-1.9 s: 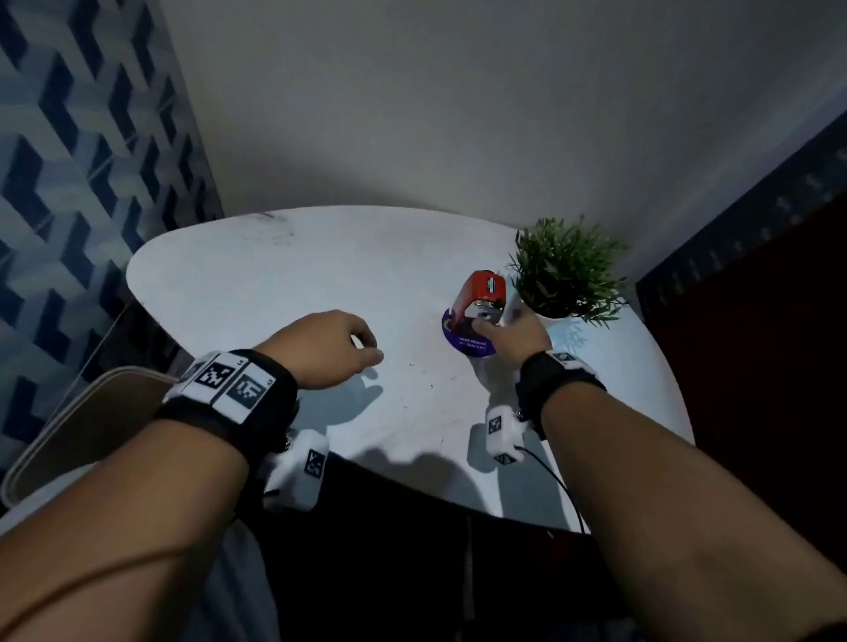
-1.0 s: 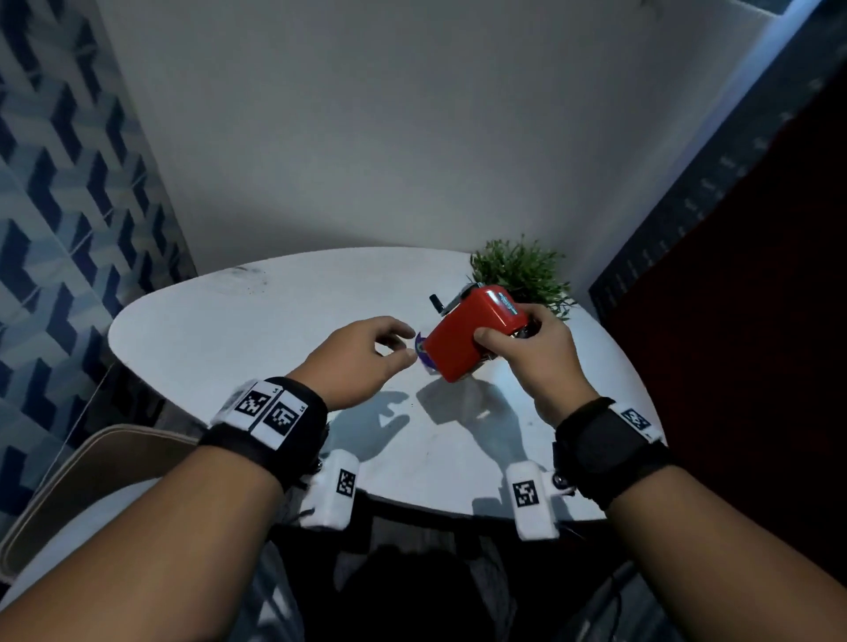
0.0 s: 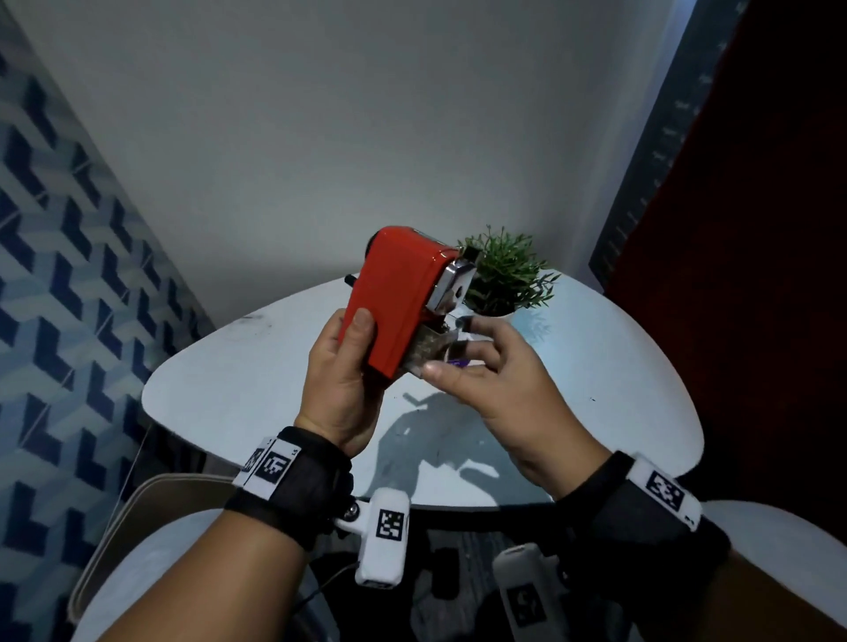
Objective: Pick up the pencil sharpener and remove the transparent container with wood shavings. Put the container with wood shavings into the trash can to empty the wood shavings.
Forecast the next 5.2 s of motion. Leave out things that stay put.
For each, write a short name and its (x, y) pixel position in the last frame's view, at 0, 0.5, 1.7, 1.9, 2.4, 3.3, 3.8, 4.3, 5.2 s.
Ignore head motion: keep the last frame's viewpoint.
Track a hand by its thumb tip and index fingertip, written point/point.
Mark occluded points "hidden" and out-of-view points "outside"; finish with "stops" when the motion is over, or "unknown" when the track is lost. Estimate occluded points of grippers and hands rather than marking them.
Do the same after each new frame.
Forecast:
red pencil sharpener: (401, 298) (424, 305) (360, 301) (375, 305) (396, 318) (399, 398) (394, 419) stops
transparent shavings container: (431, 348) (464, 349) (468, 453) (464, 452) (455, 454) (455, 454) (455, 446) (454, 439) hidden
left hand: (374, 307)/(381, 307) (404, 319)/(390, 315) (345, 322)/(329, 315) (366, 319)/(343, 313) (375, 336)/(360, 318) (337, 405)/(326, 409) (320, 425)/(308, 429) (343, 438)/(339, 425) unknown
right hand: (422, 374)/(454, 326) (441, 367)/(460, 340) (467, 479)/(485, 448) (467, 484)/(484, 447) (439, 314)/(459, 279) (394, 420)/(415, 377) (400, 452)/(416, 398) (463, 465)/(469, 429) unknown

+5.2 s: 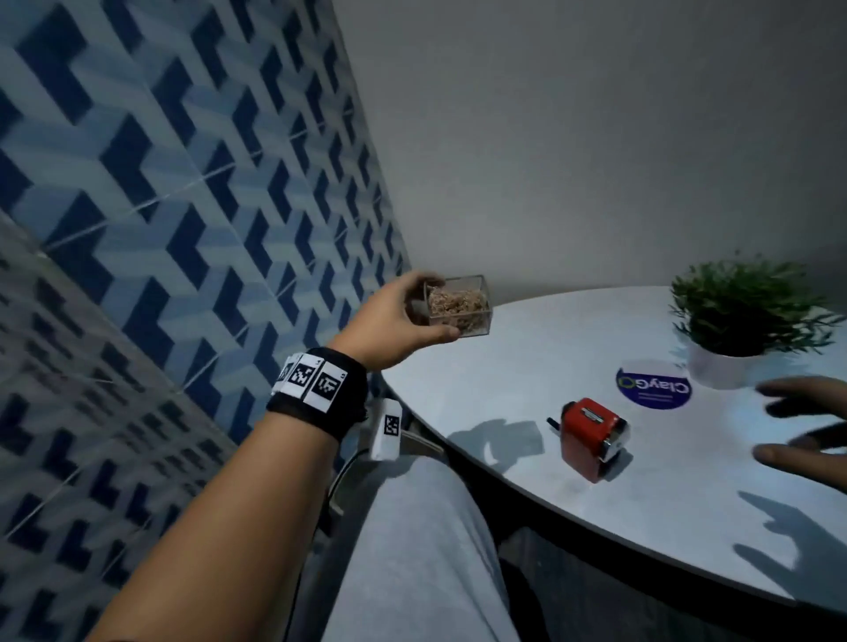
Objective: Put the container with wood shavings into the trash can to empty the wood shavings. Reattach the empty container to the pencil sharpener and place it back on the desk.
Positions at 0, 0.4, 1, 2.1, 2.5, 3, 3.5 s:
red pencil sharpener: (592, 438) (592, 438) (592, 438) (592, 438) (596, 439) (602, 440) (646, 425)
transparent shavings container: hidden hidden hidden (633, 305) (745, 427) (731, 449) (727, 447)

